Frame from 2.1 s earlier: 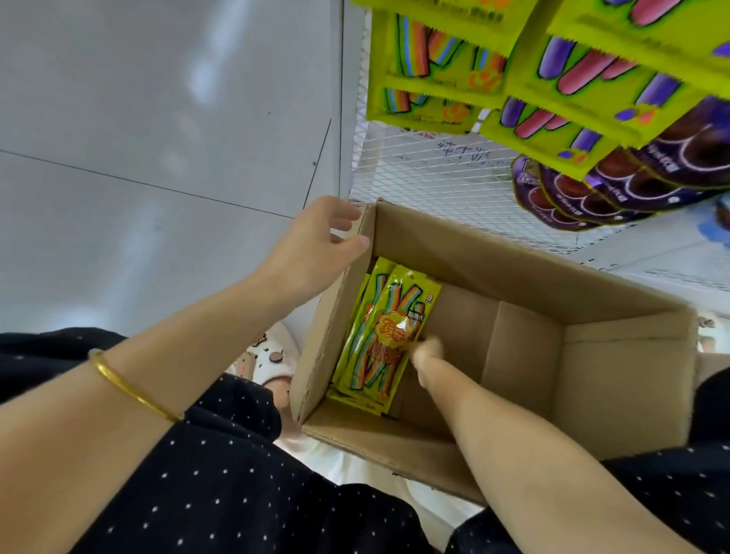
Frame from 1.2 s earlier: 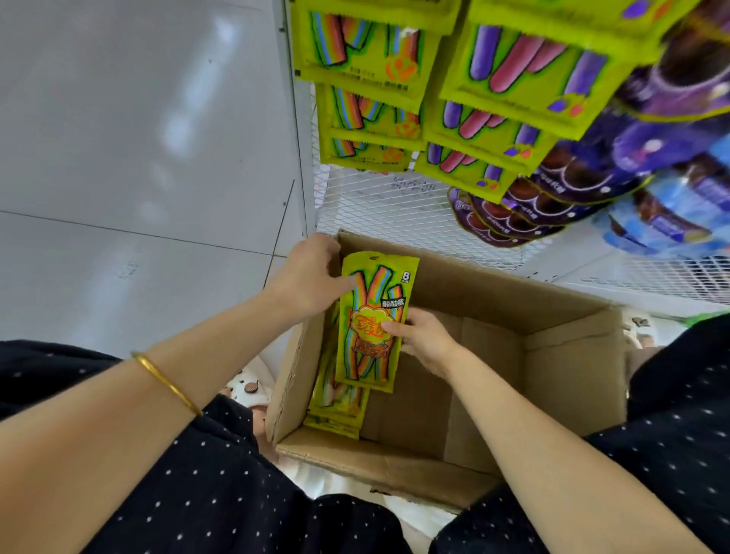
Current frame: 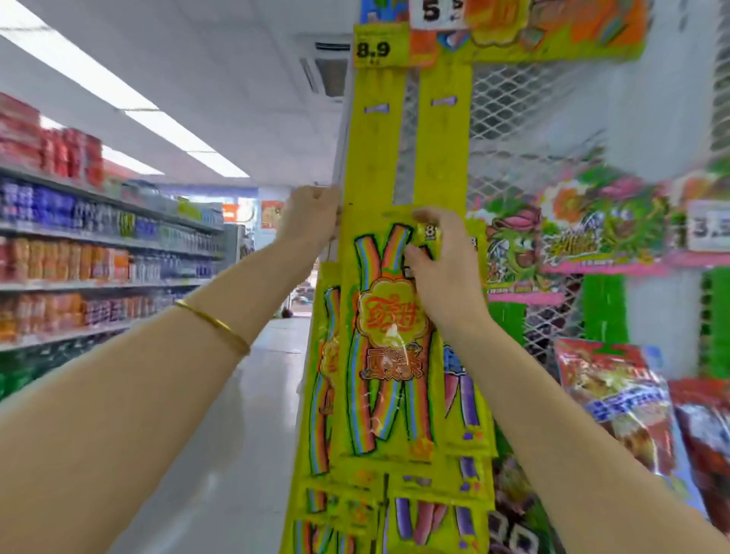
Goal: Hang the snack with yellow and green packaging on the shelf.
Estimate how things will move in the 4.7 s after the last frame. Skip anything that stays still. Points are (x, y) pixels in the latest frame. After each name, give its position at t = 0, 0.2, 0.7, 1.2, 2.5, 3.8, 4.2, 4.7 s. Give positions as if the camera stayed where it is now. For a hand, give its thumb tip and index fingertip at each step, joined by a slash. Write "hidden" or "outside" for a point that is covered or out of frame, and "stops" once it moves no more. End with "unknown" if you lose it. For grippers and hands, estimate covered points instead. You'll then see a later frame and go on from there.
yellow-green rainbow candy packet: (390, 337) (374, 302) (372, 305) (366, 317) hidden hidden hidden (355, 393)
yellow-green rainbow candy packet: outside outside outside outside outside outside outside (387, 533)
left hand: (339, 187)/(340, 205) (349, 158)/(343, 191) (355, 195)/(350, 200) (350, 209)/(352, 197) outside outside outside (326, 324)/(332, 341)
right hand: (411, 244)/(410, 208) (388, 208)/(391, 178) (385, 221)/(375, 209) (384, 234)/(381, 219) outside outside outside (391, 397)/(382, 347)

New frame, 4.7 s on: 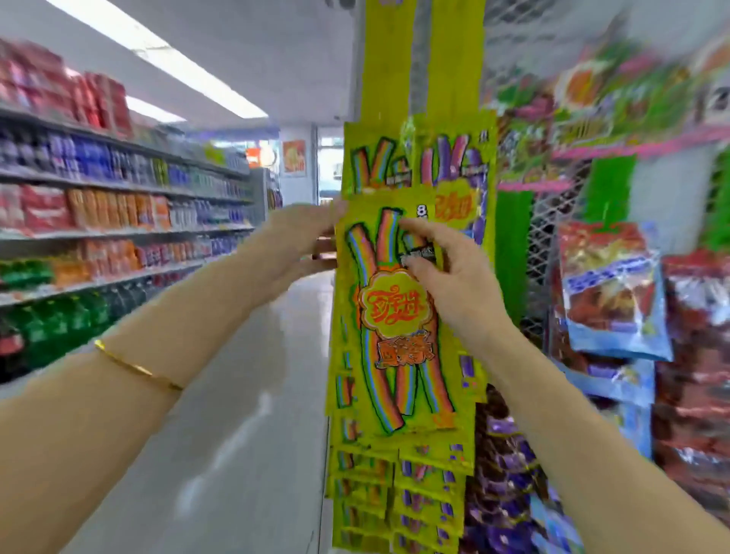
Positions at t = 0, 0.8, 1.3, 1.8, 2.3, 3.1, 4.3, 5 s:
yellow-green rainbow candy packet: (397, 318) (389, 148) (402, 158) (401, 165) (386, 169) (380, 172) hidden hidden
left hand: (350, 205)/(356, 221) (381, 42)/(360, 61) (374, 60)/(362, 61) (374, 69)/(366, 64) (371, 75)/(369, 65) (353, 107)/(336, 93) outside outside
right hand: (405, 260)/(397, 221) (402, 84)/(394, 70) (400, 80)/(404, 70) (399, 86)/(402, 74) (392, 95)/(395, 86) (404, 128)/(420, 87) outside outside

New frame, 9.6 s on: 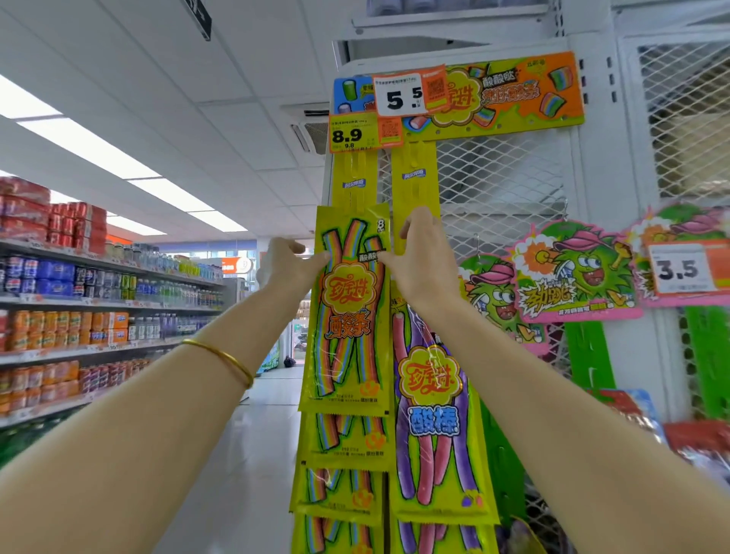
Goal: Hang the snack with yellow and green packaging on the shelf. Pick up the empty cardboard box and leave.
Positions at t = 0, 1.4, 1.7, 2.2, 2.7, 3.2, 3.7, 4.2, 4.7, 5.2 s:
open brown cardboard box: hidden outside outside outside outside outside (157, 396) (238, 361) (291, 349) (320, 341)
left hand: (328, 247)/(304, 248) outside outside unknown
right hand: (377, 247)/(402, 232) outside outside outside outside (69, 511)/(96, 524) (214, 397)/(231, 401) (268, 356)/(278, 358) (311, 344)/(317, 346) (336, 337)/(339, 337)

